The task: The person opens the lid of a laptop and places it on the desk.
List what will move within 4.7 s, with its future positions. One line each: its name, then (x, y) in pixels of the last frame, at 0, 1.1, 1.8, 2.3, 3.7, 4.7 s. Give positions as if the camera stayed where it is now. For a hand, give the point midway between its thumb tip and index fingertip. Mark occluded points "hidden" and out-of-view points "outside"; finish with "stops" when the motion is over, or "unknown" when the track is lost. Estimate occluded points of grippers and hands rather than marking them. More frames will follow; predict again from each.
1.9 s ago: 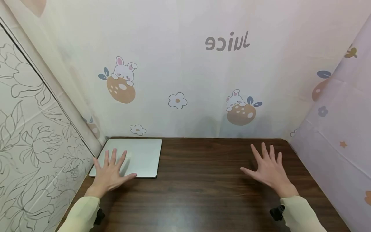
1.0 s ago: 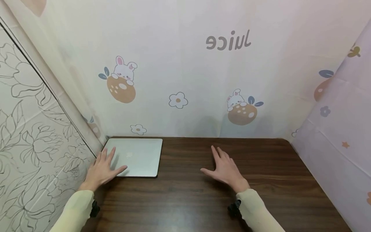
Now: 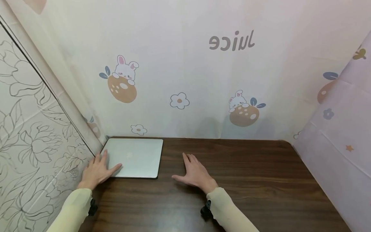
silver laptop: (131, 157) (131, 157) (132, 157) (135, 159) (136, 160) (141, 161)
left hand: (117, 159) (113, 162) (114, 163) (118, 164) (117, 164) (121, 167)
right hand: (183, 165) (163, 168) (162, 168) (165, 168) (166, 166) (171, 168)

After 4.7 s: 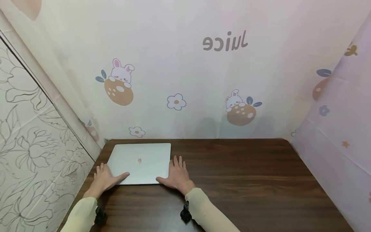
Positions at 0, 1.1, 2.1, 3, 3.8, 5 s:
silver laptop: (139, 163) (139, 163) (145, 165) (151, 165) (158, 167) (164, 167)
left hand: (120, 169) (119, 167) (125, 169) (131, 171) (137, 172) (143, 173)

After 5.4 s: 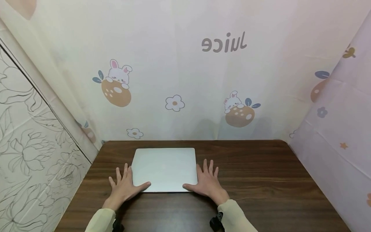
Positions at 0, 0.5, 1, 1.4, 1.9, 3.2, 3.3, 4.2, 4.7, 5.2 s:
silver laptop: (164, 169) (167, 169) (170, 169) (169, 169) (170, 170) (176, 171) (177, 171) (180, 172) (182, 173) (183, 172)

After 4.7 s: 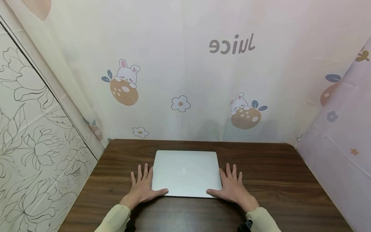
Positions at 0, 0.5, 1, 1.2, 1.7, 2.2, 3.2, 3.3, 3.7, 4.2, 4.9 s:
silver laptop: (186, 173) (187, 173) (189, 174) (190, 174) (191, 174) (193, 174) (195, 174) (195, 174) (196, 174) (197, 174) (199, 175)

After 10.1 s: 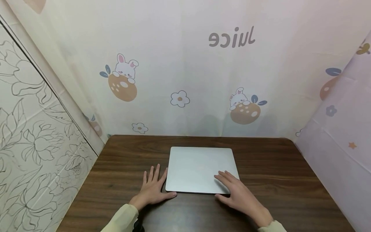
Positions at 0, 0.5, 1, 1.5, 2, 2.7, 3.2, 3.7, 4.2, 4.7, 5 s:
right hand: (221, 187) (213, 189) (211, 189) (212, 190) (211, 190) (212, 192) (213, 191) (211, 189) (212, 188) stops

